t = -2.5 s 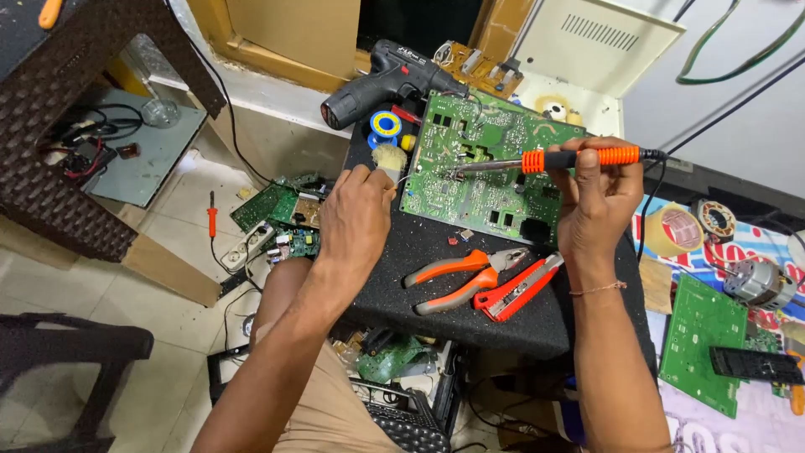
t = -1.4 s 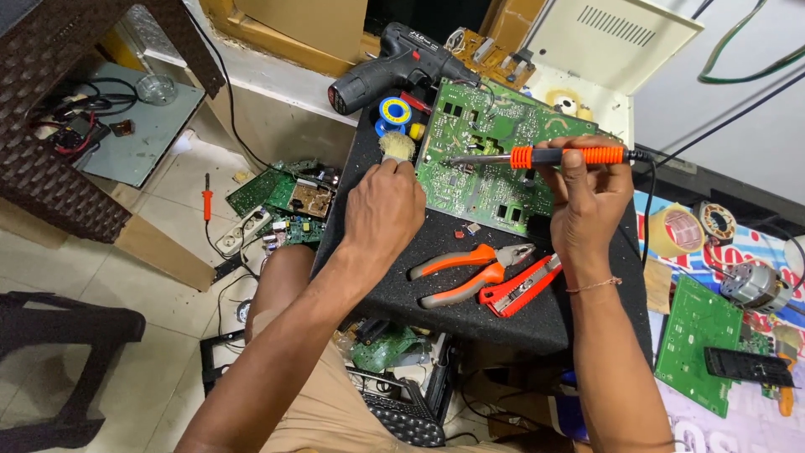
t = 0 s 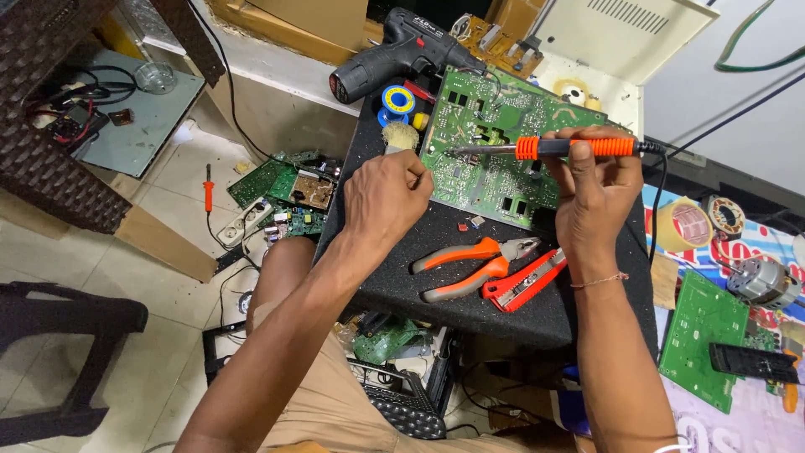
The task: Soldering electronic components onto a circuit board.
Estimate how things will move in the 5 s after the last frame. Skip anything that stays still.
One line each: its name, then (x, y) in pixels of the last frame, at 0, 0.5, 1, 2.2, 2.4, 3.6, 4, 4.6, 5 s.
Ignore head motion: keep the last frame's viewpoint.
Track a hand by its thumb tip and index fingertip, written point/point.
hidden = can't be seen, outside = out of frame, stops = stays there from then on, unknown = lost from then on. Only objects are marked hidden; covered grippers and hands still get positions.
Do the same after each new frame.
right hand: (584, 138)/(590, 136) (586, 138)/(592, 135) (575, 139)/(582, 137) (577, 140)/(583, 138) (576, 140)/(583, 137) (577, 138)/(584, 135) (575, 137)/(581, 135) (570, 137)/(574, 135) (568, 137)/(573, 134)

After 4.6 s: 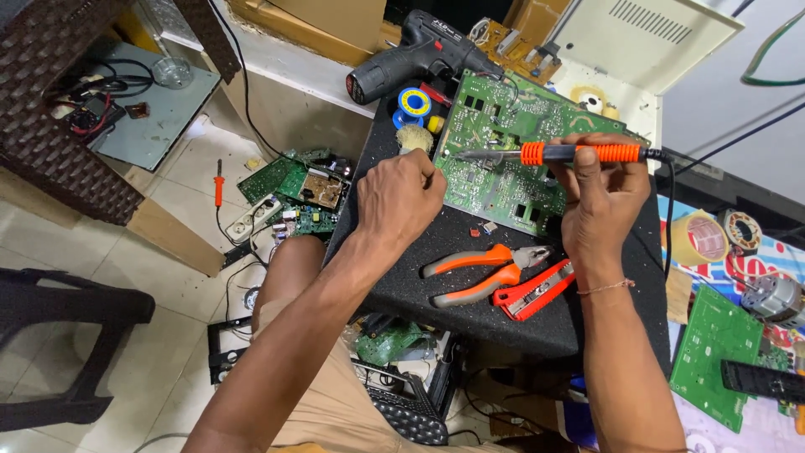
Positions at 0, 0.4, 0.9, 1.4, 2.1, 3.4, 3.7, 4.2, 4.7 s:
thin piece of solder wire: (441, 160) (441, 161) (441, 160) (388, 169) (359, 165) (443, 154) stops
left hand: (432, 174)/(426, 184) (431, 176)/(426, 183) (431, 175)/(426, 181) (375, 181)/(379, 175) (349, 183)/(362, 176) (435, 151)/(439, 148) stops
right hand: (589, 144)/(592, 142) (587, 145)/(591, 142) (587, 145)/(591, 142) (589, 142)/(593, 139) (580, 143)/(584, 141) (583, 145)/(586, 143) (588, 142)/(590, 141) (577, 141)/(584, 142) (566, 141)/(586, 159)

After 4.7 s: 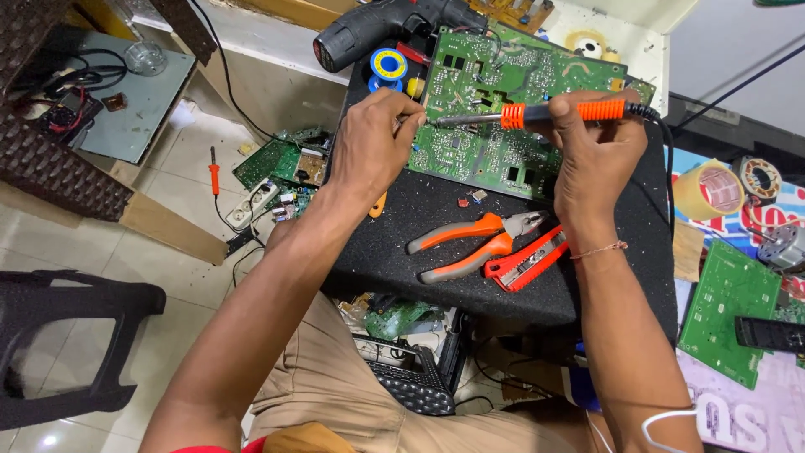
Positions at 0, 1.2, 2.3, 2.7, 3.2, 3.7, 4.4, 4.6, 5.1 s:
orange and black soldering iron: (536, 113) (534, 117) (530, 132) (532, 134) (541, 126) stops
right hand: (554, 93)/(579, 112) (559, 96)/(575, 114) (519, 139)/(549, 124) (522, 140)/(551, 129) (531, 129)/(559, 123) (537, 131)/(568, 125) stops

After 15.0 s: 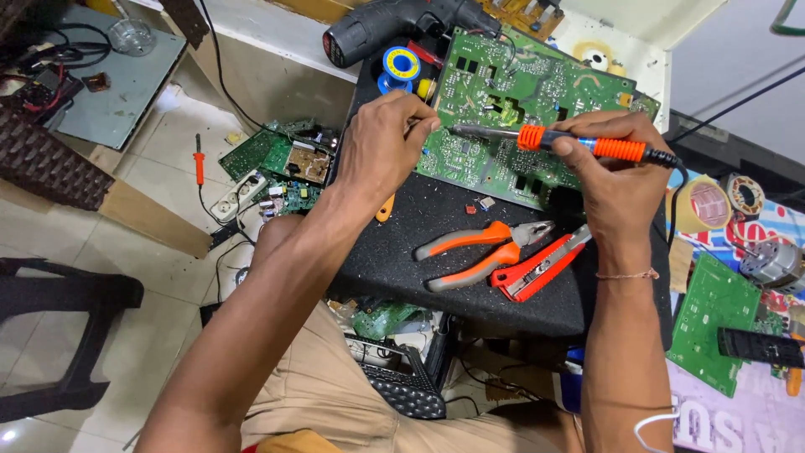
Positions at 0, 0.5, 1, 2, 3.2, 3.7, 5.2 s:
right hand: (554, 144)/(589, 139) (548, 152)/(584, 143) (542, 155)/(577, 145) (541, 148)/(570, 143) (540, 151)/(574, 143) (541, 152)/(576, 146) (553, 143)/(582, 138)

